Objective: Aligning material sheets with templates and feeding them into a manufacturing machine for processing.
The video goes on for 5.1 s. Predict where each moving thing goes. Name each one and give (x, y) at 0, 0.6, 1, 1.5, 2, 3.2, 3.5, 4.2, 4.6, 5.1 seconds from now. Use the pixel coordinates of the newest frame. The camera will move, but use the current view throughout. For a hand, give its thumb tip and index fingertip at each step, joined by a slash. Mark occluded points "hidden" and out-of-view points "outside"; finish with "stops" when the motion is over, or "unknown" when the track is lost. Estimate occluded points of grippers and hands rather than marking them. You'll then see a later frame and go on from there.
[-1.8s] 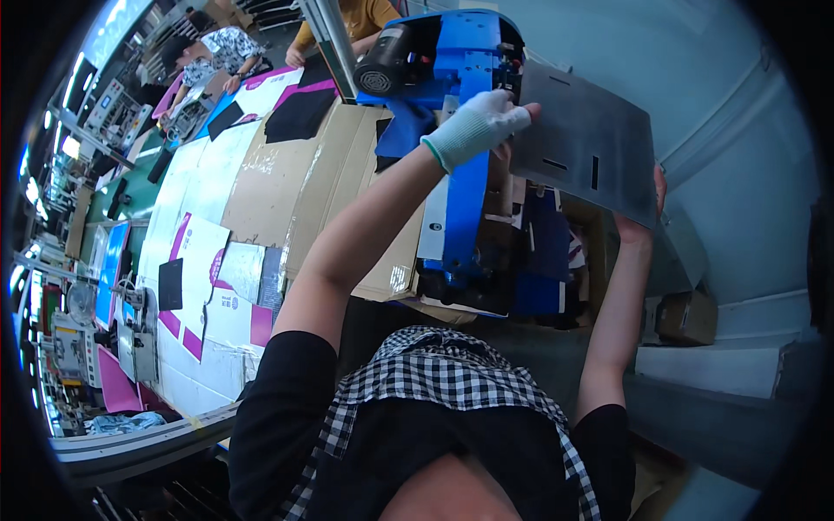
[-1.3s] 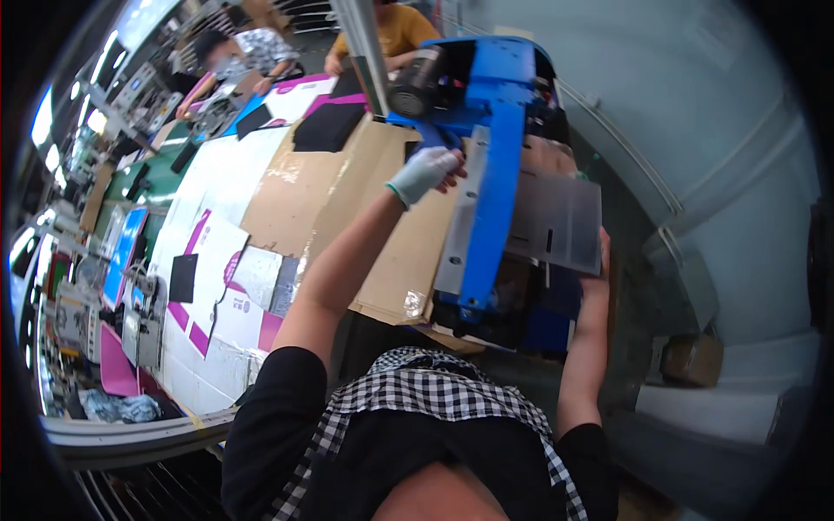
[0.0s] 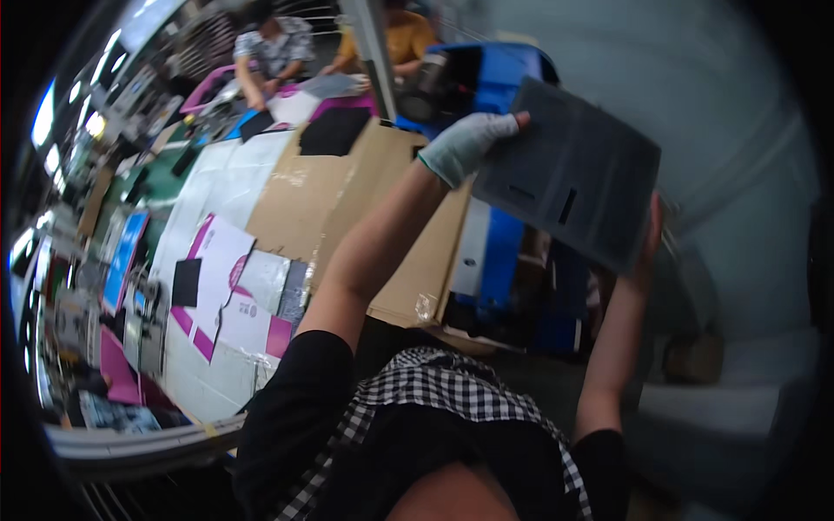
gray slotted template with black sheet: (568, 173) (567, 231) (510, 217) (416, 159) (237, 132) (245, 123) stops
gray slotted template with black sheet: hidden (338, 191) (338, 191) (338, 191) (338, 191) (540, 155) (600, 187) (587, 223) (596, 229) (570, 234)
left hand: (526, 116)/(527, 142) (465, 142)/(475, 165) (466, 180)/(460, 198) (350, 151)/(352, 157) (309, 135)/(302, 140) (482, 113)/(483, 107) (559, 153)/(541, 150) (442, 143)/(448, 158) (425, 151)/(432, 163) (452, 162)/(459, 177)
right hand: (654, 204)/(631, 182) (622, 228)/(601, 215) (614, 228)/(580, 222) (628, 271)/(609, 269) (641, 310)/(629, 306) (632, 188)/(610, 173) (666, 220)/(657, 201) (624, 236)/(620, 223) (644, 248)/(638, 233) (608, 237)/(605, 231)

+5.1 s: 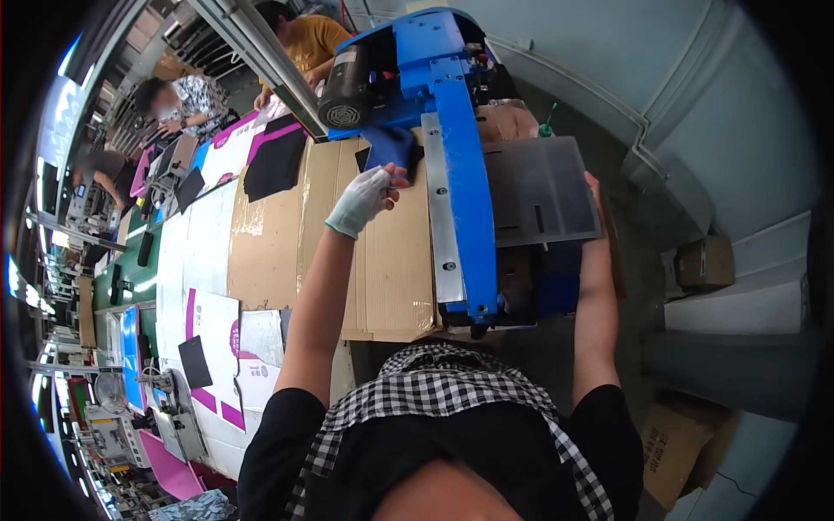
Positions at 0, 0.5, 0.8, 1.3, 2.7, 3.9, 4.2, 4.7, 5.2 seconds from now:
gray slotted template with black sheet: (538, 191) (438, 202) (387, 201) (531, 118) (352, 179) (177, 257) stops
left hand: (388, 164)/(402, 176) (395, 181)/(404, 193) (324, 192)/(338, 199) (434, 85)/(445, 104) (274, 199)/(285, 198) (378, 271)/(380, 270) (377, 306)/(377, 304) (391, 303)/(390, 301) (377, 318)/(378, 315)
right hand: (580, 180)/(575, 173) (552, 164)/(542, 165) (552, 161)/(542, 162) (623, 121)/(601, 108) (599, 187)/(580, 194) (465, 289)/(449, 259) (462, 293)/(452, 267) (457, 283)/(461, 258) (461, 269)/(463, 248)

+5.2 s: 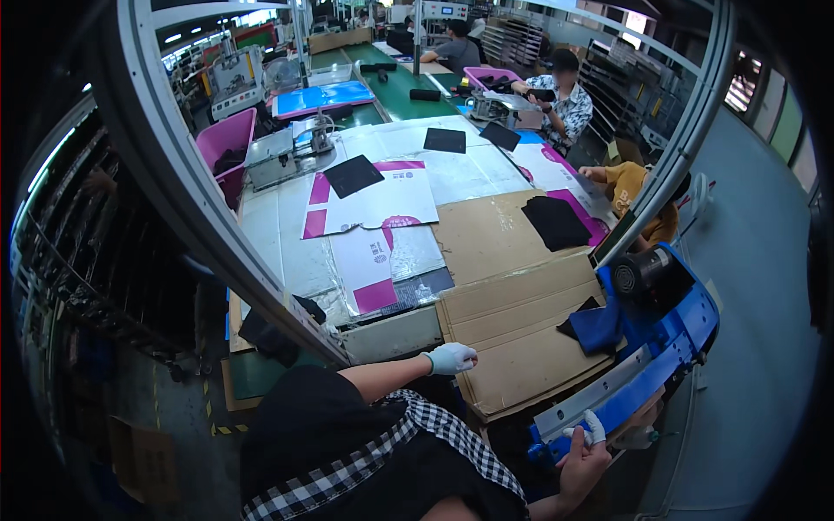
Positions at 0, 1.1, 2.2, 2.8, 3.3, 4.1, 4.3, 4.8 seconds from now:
dark ribbed slotted template with black sheet: hidden (489, 327) (654, 443) (611, 457) (587, 397) (649, 422) (667, 468) (610, 454)
left hand: (470, 364)/(470, 362) (480, 289)/(478, 274) (676, 387)/(670, 382) (634, 360)/(621, 370) (597, 347)/(580, 355) (676, 371)/(664, 376) (687, 406)/(677, 414) (634, 347)/(627, 359)
right hand: (579, 428)/(587, 423) (578, 442)/(590, 434) (668, 503)/(667, 479) (635, 490)/(632, 473) (629, 468)/(620, 463) (666, 484)/(671, 468) outside/(684, 497) (634, 494)/(635, 473)

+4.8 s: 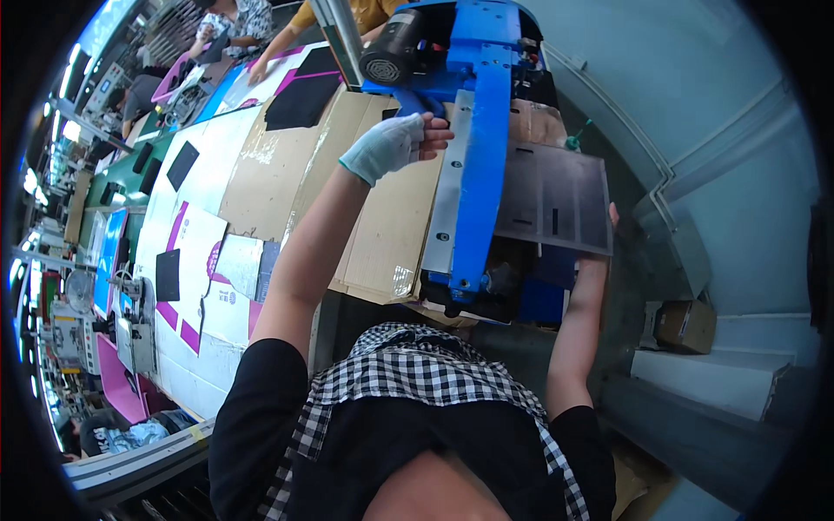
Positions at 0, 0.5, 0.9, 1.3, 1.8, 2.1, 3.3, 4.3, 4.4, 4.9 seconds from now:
dark ribbed slotted template with black sheet: (550, 197) (483, 171) (424, 145) (192, 100) (208, 102) (216, 104) stops
left hand: (431, 112)/(443, 126) (421, 148)/(422, 163) (344, 141)/(356, 146) (170, 122)/(162, 127) (281, 193)/(281, 201) (323, 208)/(323, 210) (351, 296)/(350, 291) (364, 277)/(364, 277) (358, 275)/(357, 273) (272, 190)/(265, 190)
right hand: (616, 205)/(594, 188) (587, 201)/(554, 203) (598, 229)/(577, 226) (599, 244)/(581, 242) (592, 231)/(594, 211) (476, 235)/(486, 209) (468, 232)/(481, 221) (472, 233)/(482, 223) (470, 237)/(482, 224) (482, 244)/(489, 228)

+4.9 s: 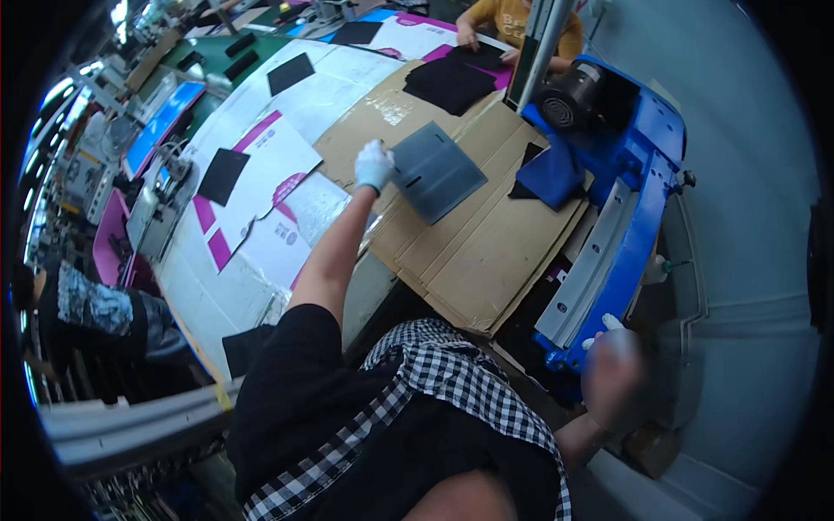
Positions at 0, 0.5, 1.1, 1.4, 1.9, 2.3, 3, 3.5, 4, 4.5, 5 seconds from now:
gray slotted template with black sheet: (435, 172) (428, 177) (652, 238) (693, 312) (647, 305) (610, 276) (574, 210) (689, 301) (624, 293) (576, 242) (399, 126)
left hand: (388, 154)/(379, 149) (407, 159)/(393, 153) (607, 177)/(603, 155) (689, 268)/(683, 247) (602, 204)/(589, 208) (578, 217)/(556, 221) (533, 142)/(524, 154) (694, 222)/(681, 237) (596, 186)/(589, 206) (557, 203)/(546, 214) (368, 116)/(371, 122)
right hand: (600, 337)/(608, 325) (629, 351)/(641, 328) (697, 325)/(674, 304) (718, 374)/(711, 348) (678, 346)/(672, 330) (648, 315)/(635, 305) (667, 309)/(655, 297) (722, 351)/(719, 326) (665, 314)/(653, 294) (662, 331)/(639, 315) (669, 330)/(654, 315)

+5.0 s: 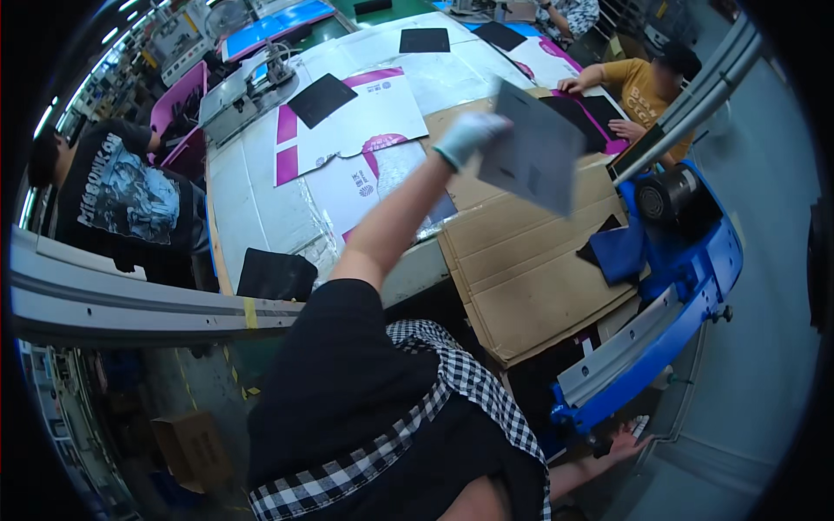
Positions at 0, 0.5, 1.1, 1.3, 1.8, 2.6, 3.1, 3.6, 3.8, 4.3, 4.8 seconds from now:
gray slotted template with black sheet: (532, 147) (254, 118) (274, 173) stops
black smartphone: hidden hidden hidden hidden hidden hidden (482, 387) (488, 364) (499, 365) (496, 359) (478, 341)
left hand: (504, 122)/(501, 128) (269, 129)/(260, 134) (484, 191)/(486, 187) (511, 252)/(516, 254) (514, 310)/(516, 315) (504, 317)/(506, 321) (516, 320)/(517, 330) (543, 309)/(547, 324) (567, 300)/(577, 316) (590, 320)/(594, 320) (589, 289)/(592, 298)
right hand: (648, 433)/(642, 414) (658, 425)/(652, 409) (656, 425)/(665, 405) (648, 418)/(654, 397) (513, 416)/(520, 401) (468, 385)/(484, 359) (474, 395)/(511, 372) (492, 371)/(545, 367) (503, 366)/(559, 363) (527, 349)/(561, 345) (522, 318)/(536, 311)

